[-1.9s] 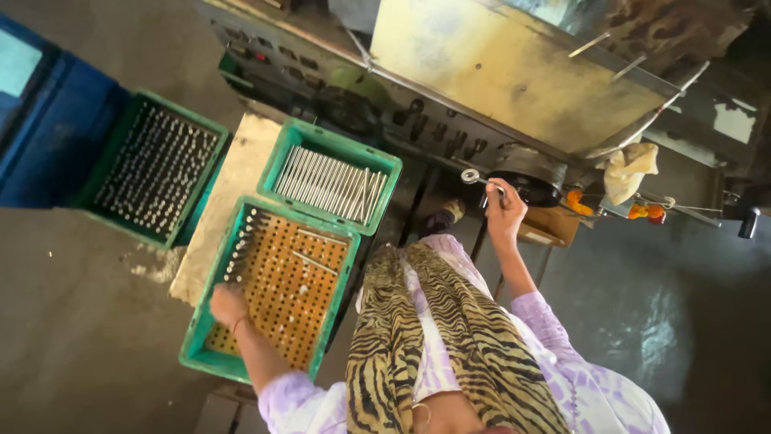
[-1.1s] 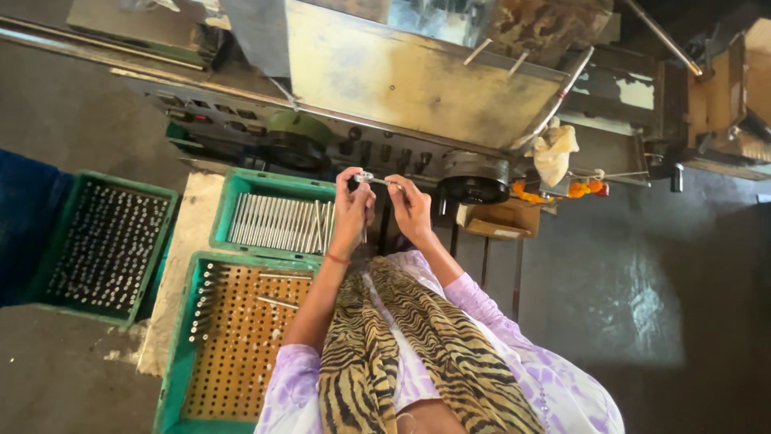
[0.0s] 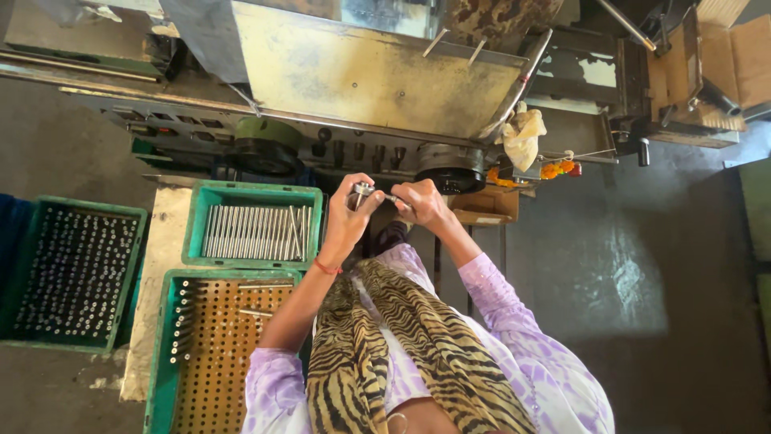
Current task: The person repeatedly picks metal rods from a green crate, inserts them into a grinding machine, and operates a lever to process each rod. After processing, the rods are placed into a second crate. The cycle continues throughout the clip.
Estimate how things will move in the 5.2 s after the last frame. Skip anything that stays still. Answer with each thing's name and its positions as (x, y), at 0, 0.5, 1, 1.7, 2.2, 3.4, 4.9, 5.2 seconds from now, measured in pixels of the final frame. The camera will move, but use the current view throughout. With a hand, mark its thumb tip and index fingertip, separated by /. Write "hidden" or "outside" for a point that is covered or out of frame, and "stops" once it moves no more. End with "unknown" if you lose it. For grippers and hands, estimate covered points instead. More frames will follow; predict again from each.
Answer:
steel ring clamp with screw: (364, 189) (371, 194) (362, 203) (325, 272) (335, 235) outside hidden outside
steel rod: (358, 205) (360, 232) (356, 218) (341, 288) (352, 258) outside outside outside
long steel machine lever: (625, 23) (625, 23) (625, 23) (625, 23) (625, 23) (624, 63) (635, 39) (639, 29)
small dark metal key: (395, 200) (410, 213) (396, 212) (433, 267) (440, 238) hidden hidden hidden
left hand: (381, 194)/(372, 183) (381, 194)/(378, 184) (378, 206)/(373, 197) (302, 257)/(309, 265) (310, 220)/(318, 239) outside outside outside
right hand: (393, 201)/(395, 192) (398, 224)/(402, 224) (397, 220)/(400, 229) (424, 267)/(434, 270) (429, 237)/(438, 238) (668, 70)/(660, 89) (671, 73)/(660, 94) (675, 67)/(663, 88)

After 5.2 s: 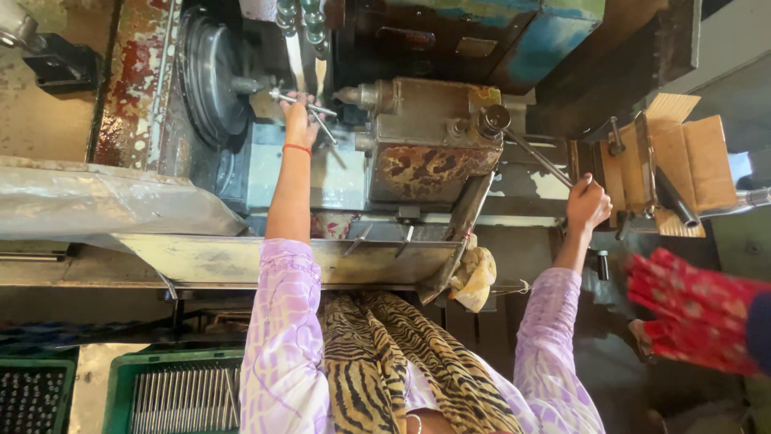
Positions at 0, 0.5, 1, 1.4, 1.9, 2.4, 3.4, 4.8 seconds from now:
steel ring clamp with screw: (289, 99) (291, 69) (257, 83) (247, 80) (239, 56) (239, 56) hidden hidden
steel ring clamp with screw: (275, 93) (281, 73) (255, 91) (259, 79) (245, 86) (229, 157) (137, 352) (318, 293)
steel rod: (317, 121) (323, 82) (294, 87) (285, 81) (276, 60) (276, 60) hidden hidden
steel rod: (305, 104) (312, 88) (290, 96) (287, 91) (280, 94) (234, 167) (137, 355) outside
long steel machine lever: (540, 158) (542, 155) (542, 151) (540, 151) (580, 153) stops
left hand: (306, 76)/(292, 73) (316, 64)/(297, 55) (290, 70)/(265, 67) (281, 64)/(255, 62) (266, 55)/(253, 64) (260, 153)/(254, 170) (147, 325)/(140, 344) outside
right hand: (589, 167)/(584, 181) (595, 162)/(589, 179) (596, 160)/(590, 177) (586, 171)/(584, 188) (577, 209)/(583, 212) (492, 274)/(485, 280) (173, 297)/(181, 312) (345, 289)/(346, 281)

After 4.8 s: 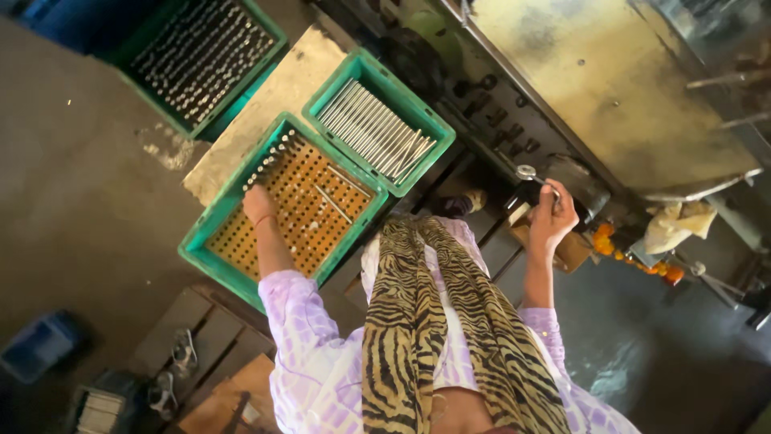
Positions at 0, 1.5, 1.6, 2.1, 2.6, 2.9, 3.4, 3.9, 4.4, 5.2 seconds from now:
steel ring clamp with screw: (528, 174) (479, 153) (481, 145) (501, 176) (525, 185) (514, 185) (484, 185) (358, 161) (425, 121) (668, 4)
steel rod: hidden (472, 160) (453, 173) (490, 188) (492, 217) (483, 218) (455, 217) (364, 185) (420, 156) (635, 47)
small dark metal key: (555, 195) (503, 168) (504, 178) (522, 204) (548, 234) (538, 222) (506, 208) (506, 238) (655, 218) hidden
left hand: (264, 182)/(265, 181) (500, 166)/(495, 152) (498, 161)/(490, 156) (522, 192)/(516, 181) (533, 194)/(531, 188) (532, 199)/(524, 194) (489, 186)/(488, 187) (355, 144)/(355, 162) (424, 108)/(425, 119) outside
right hand: (546, 187)/(546, 182) (515, 173)/(491, 182) (503, 177)/(500, 178) (522, 206)/(522, 198) (533, 242)/(530, 239) (531, 226)/(540, 243) (497, 213)/(502, 223) (498, 229)/(502, 237) (649, 214)/(648, 210) (737, 257)/(727, 253)

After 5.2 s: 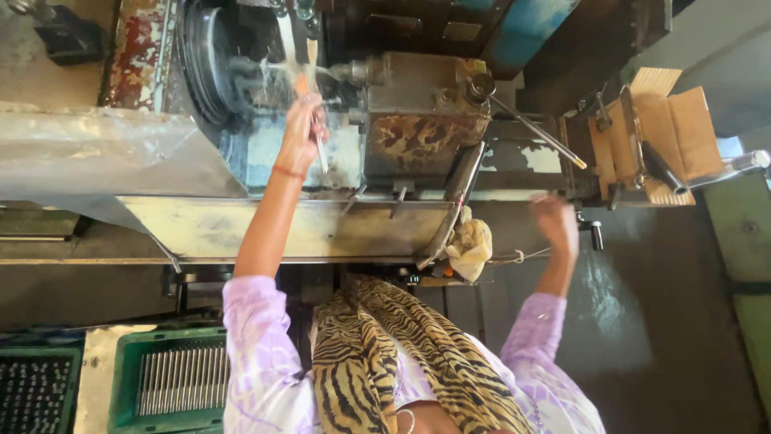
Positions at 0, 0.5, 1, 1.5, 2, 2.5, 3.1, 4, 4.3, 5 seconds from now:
steel ring clamp with screw: (265, 69) (265, 69) (265, 69) (265, 69) (265, 69) (257, 67) (271, 48) (244, 83) (245, 82) (247, 75)
steel ring clamp with screw: (308, 106) (282, 83) (279, 82) (278, 81) (273, 79) (276, 60) (279, 36) (250, 62) (249, 55) (241, 47)
steel rod: (298, 70) (298, 70) (298, 70) (298, 70) (298, 70) (286, 70) (303, 65) (275, 78) stops
steel rod: (319, 142) (313, 108) (309, 106) (307, 105) (303, 100) (302, 96) (308, 55) (278, 65) (279, 59) (275, 49)
long steel machine lever: (538, 133) (526, 118) stops
left hand: (318, 91)/(315, 95) (299, 59)/(296, 62) (296, 70)/(290, 71) (294, 67)/(282, 68) (289, 70)/(278, 63) (287, 61)/(273, 56) (307, 45)/(289, 39) (272, 54)/(255, 58) (248, 53)/(250, 51) (239, 48)/(249, 46)
right hand: (537, 199)/(531, 200) (569, 132)/(568, 146) (577, 134)/(573, 152) (576, 134)/(572, 150) (578, 132)/(573, 150) (576, 141)/(572, 158) (582, 133)/(578, 150) (583, 132)/(578, 150) (578, 133)/(576, 150) (570, 141)/(570, 156)

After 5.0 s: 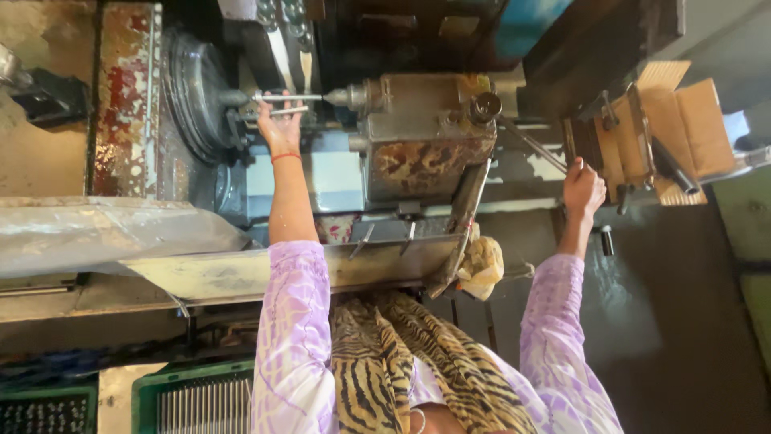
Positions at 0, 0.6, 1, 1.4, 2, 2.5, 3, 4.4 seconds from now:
steel ring clamp with screw: (258, 113) (228, 79) (234, 256) (215, 346) (221, 397) (212, 375) (312, 325) (310, 368)
steel rod: (283, 112) (271, 111) (234, 264) (217, 348) (220, 400) (219, 373) (233, 427) hidden
steel rod: hidden hidden outside outside outside outside outside (291, 428)
long steel machine lever: (536, 147) (562, 136) stops
small dark metal key: hidden hidden (481, 304) (434, 313) (346, 331) (250, 350) (354, 322) hidden
left hand: (246, 82)/(254, 78) (262, 74)/(254, 85) (255, 241)/(256, 257) (227, 327)/(225, 339) (225, 373)/(226, 393) (222, 357)/(233, 352) (239, 417)/(228, 402) (320, 382)/(308, 366)
right hand: (578, 151)/(578, 164) (506, 276)/(502, 280) (503, 265)/(494, 271) (289, 310)/(286, 315) (238, 347)/(234, 357) (230, 355)/(228, 345) (337, 318)/(337, 308) (332, 326)/(335, 340)

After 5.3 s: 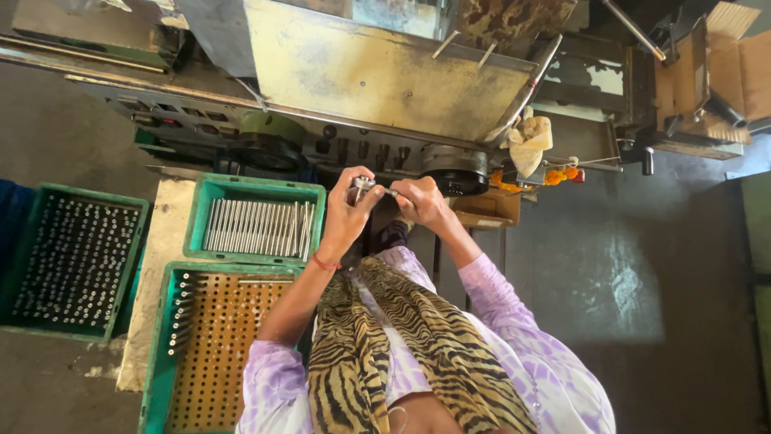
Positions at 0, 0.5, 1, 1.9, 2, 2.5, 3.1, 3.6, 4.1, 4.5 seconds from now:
steel ring clamp with screw: (364, 183) (373, 179) (372, 181) (268, 235) (276, 228) (301, 223) (324, 198) (331, 175) (374, 104) (395, 11)
steel rod: (358, 198) (364, 216) (369, 198) (293, 256) (299, 251) (324, 245) (341, 228) (348, 201) (380, 133) (419, 32)
long steel machine lever: (634, 29) (634, 29) (634, 29) (634, 29) (634, 29) (634, 29) (634, 29) (634, 29) (634, 29) (605, 46)
small dark metal key: (395, 194) (417, 205) (412, 199) (422, 231) (420, 228) (413, 233) (408, 220) (429, 193) hidden hidden
left hand: (382, 190)/(373, 179) (385, 185)/(381, 172) (390, 187)/(382, 177) (259, 227)/(271, 237) (266, 222)/(277, 226) (275, 221)/(306, 232) (315, 188)/(324, 195) (322, 165)/(331, 176) (378, 104)/(377, 102) outside
right hand: (395, 197)/(394, 189) (408, 221)/(410, 220) (412, 207)/(424, 214) (411, 227)/(418, 237) (408, 223)/(415, 232) (401, 227)/(410, 239) (396, 216)/(403, 226) (418, 186)/(420, 199) (498, 116)/(500, 119) (639, 55)/(652, 65)

